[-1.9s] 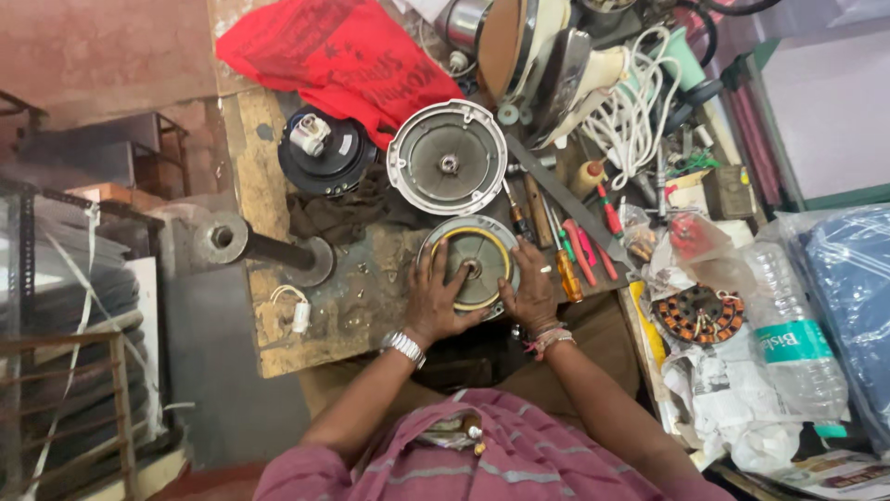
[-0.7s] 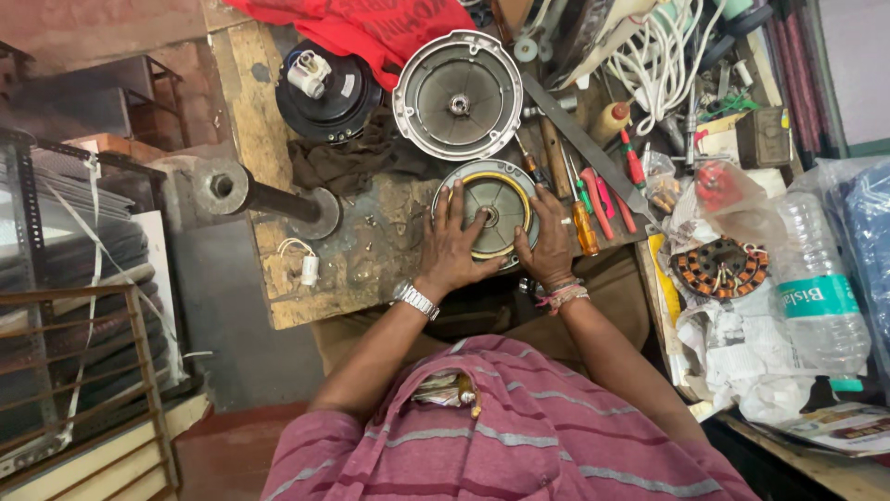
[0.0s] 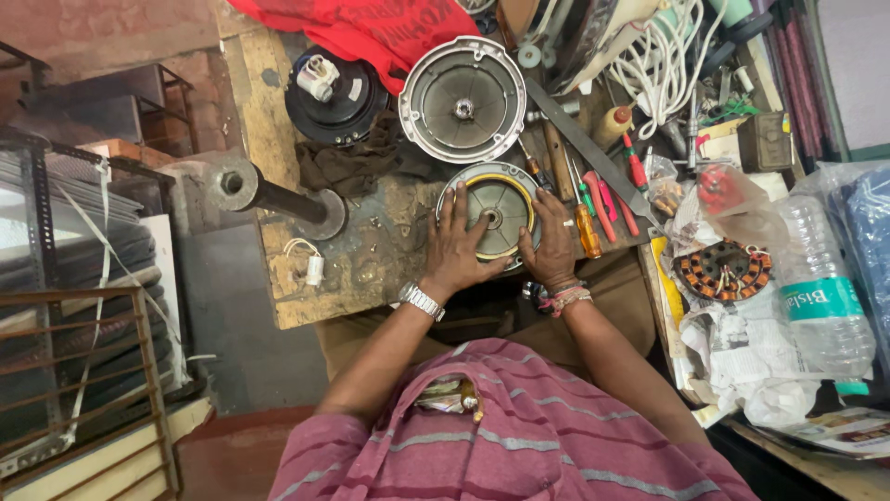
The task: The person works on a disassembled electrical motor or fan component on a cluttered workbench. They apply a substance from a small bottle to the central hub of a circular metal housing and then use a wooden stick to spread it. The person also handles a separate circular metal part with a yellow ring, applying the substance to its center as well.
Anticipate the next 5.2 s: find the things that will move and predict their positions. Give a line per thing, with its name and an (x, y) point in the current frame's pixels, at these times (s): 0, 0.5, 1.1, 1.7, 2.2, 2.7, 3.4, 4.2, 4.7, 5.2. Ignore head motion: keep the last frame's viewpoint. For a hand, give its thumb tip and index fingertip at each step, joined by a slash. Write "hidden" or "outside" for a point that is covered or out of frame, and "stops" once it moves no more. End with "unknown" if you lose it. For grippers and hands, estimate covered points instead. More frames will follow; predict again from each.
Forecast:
small oil bottle with red cap: (612, 125) (612, 125) (612, 125) (612, 125) (627, 111) (556, 195) (532, 217) (530, 215) (644, 137) (601, 100)
left hand: (507, 261)/(489, 219) (508, 250)/(490, 205) (512, 247)/(494, 201) (508, 246)/(489, 207) (511, 253)/(493, 206) (511, 252)/(491, 207) (513, 250)/(491, 205) (512, 251)/(490, 207) stops
right hand: (525, 227)/(535, 201) (525, 215)/(536, 188) (528, 213)/(540, 187) (561, 192)/(582, 170) (608, 119)/(639, 105) (543, 213)/(565, 180) (523, 227)/(530, 204) (522, 225)/(529, 200) (633, 149)/(670, 142) (592, 111)/(613, 86)

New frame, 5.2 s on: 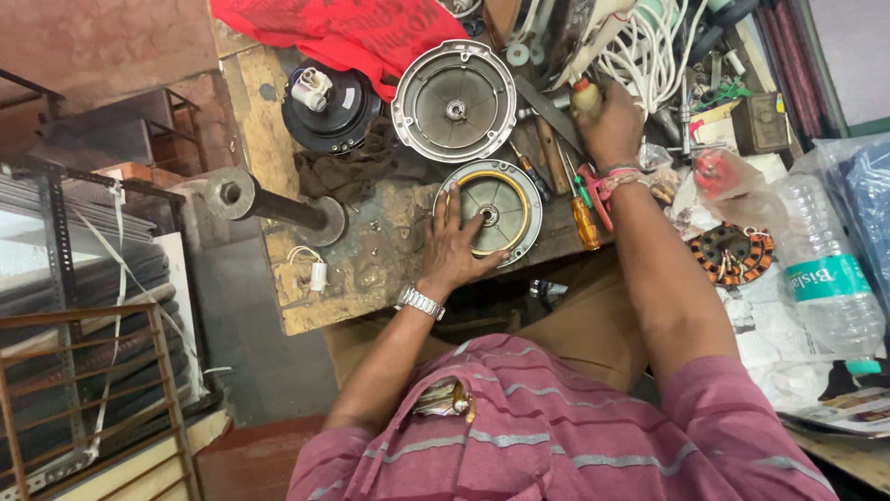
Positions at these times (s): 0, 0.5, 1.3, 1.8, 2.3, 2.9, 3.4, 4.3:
small oil bottle with red cap: (587, 99) (606, 108) (598, 113) stops
left hand: (505, 257)/(484, 215) (505, 257)/(485, 213) (359, 177)/(356, 174) (362, 176)/(359, 161) (368, 178)/(363, 162) (368, 179)/(362, 167) (382, 197)/(367, 170) (453, 246)/(431, 229)
right hand: (579, 110)/(598, 84) (603, 123)/(635, 89) (545, 249)/(559, 232) (546, 247)/(550, 235) (547, 248)/(548, 239) (548, 248)/(549, 240) (547, 248)/(548, 239) (527, 256)/(556, 219)

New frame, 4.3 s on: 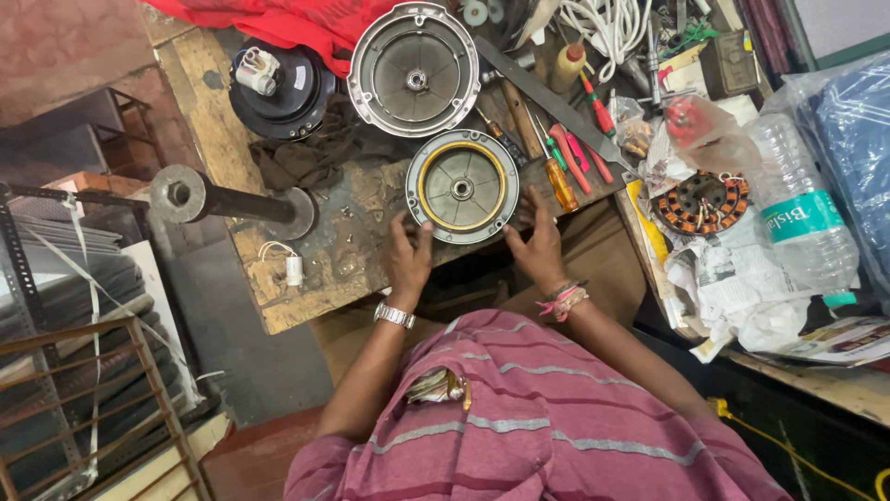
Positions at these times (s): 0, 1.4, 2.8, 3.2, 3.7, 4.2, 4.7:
round metal cover with yellow ring: (462, 186) (458, 186) (454, 168) (458, 161) stops
left hand: (430, 225)/(406, 210) (431, 212)/(398, 196) (454, 141)/(438, 116) (464, 142)/(449, 117) (465, 137)/(452, 109) (472, 133)/(460, 107) (477, 131)/(464, 104)
right hand: (506, 227)/(532, 185) (476, 127)/(480, 121) (455, 224)/(449, 208) (463, 222)/(451, 207) (465, 227)/(449, 207) (492, 198)/(473, 181) (481, 220)/(460, 192)

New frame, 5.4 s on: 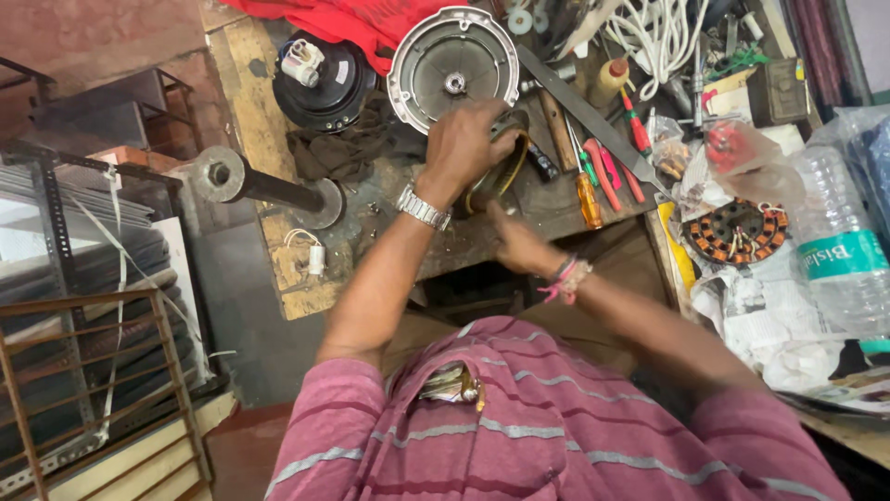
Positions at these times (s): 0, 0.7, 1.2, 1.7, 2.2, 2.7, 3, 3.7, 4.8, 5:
right hand: (500, 227)/(490, 199) (497, 241)/(487, 195) (485, 210)/(485, 202) (518, 225)/(504, 191) (507, 231)/(494, 185) (519, 216)/(511, 180) (529, 212)/(512, 179) (527, 210)/(509, 184) (515, 229)/(495, 188) (537, 212)/(515, 181)

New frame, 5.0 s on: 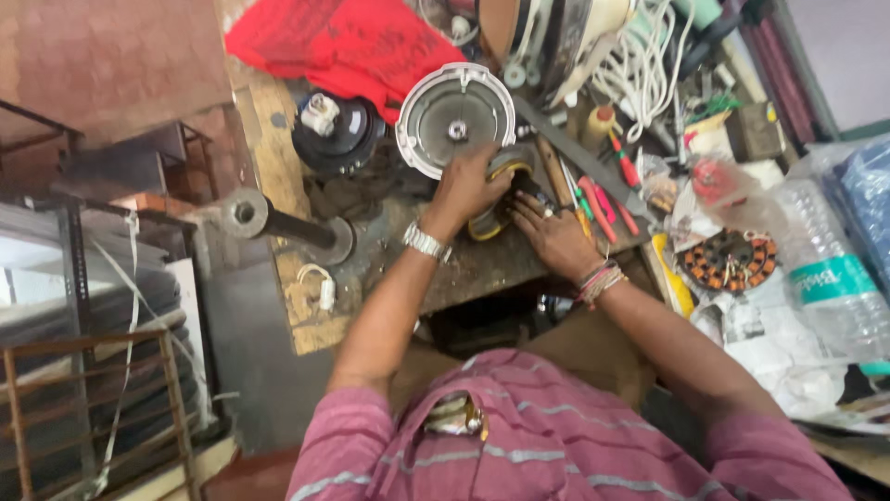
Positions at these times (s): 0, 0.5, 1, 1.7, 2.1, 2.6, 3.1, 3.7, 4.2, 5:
left hand: (508, 174)/(499, 143) (511, 174)/(500, 142) (509, 172)/(500, 140) (517, 174)/(506, 142) (514, 177)/(494, 126) (512, 174)/(507, 142) (509, 170)/(506, 145) (514, 174)/(513, 147) (512, 168)/(508, 147) (509, 168)/(505, 144)
right hand: (537, 240)/(516, 211) (504, 267)/(494, 225) (539, 246)/(519, 215) (523, 250)/(498, 223) (486, 246)/(486, 230) (500, 267)/(500, 228) (501, 273)/(488, 227) (512, 251)/(496, 216) (493, 276)/(480, 233) (518, 270)/(500, 234)

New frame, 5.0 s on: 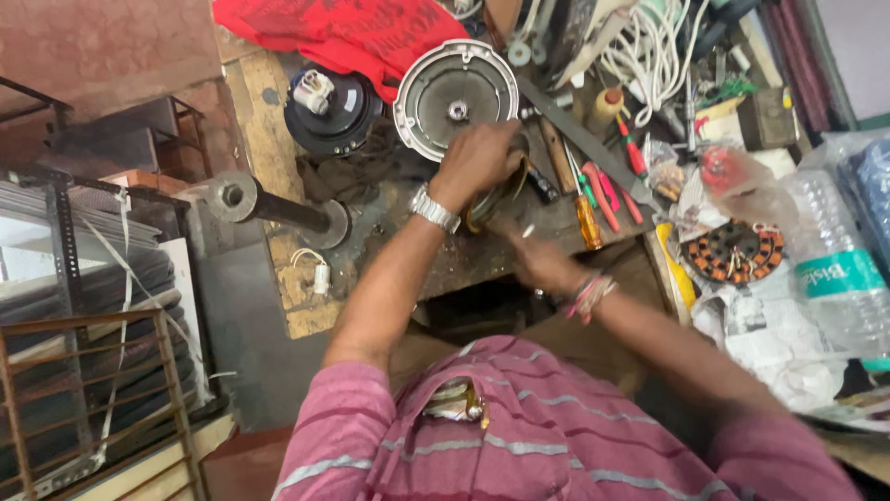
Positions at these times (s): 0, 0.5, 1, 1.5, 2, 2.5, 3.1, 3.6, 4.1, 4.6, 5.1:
left hand: (516, 156)/(513, 132) (524, 160)/(518, 138) (524, 159)/(516, 137) (521, 157)/(516, 130) (524, 154)/(518, 129) (519, 152)/(514, 129) (518, 150)/(515, 125) (521, 157)/(519, 127) (522, 152)/(521, 122) (510, 145)/(499, 117) (513, 155)/(512, 120)
right hand: (522, 261)/(505, 224) (533, 230)/(511, 204) (494, 265)/(481, 217) (517, 247)/(501, 212) (522, 218)/(514, 205) (545, 197)/(546, 196) (520, 212)/(520, 197) (522, 224)/(505, 210) (506, 228)/(504, 211) (499, 226)/(487, 213) (502, 229)/(490, 213)

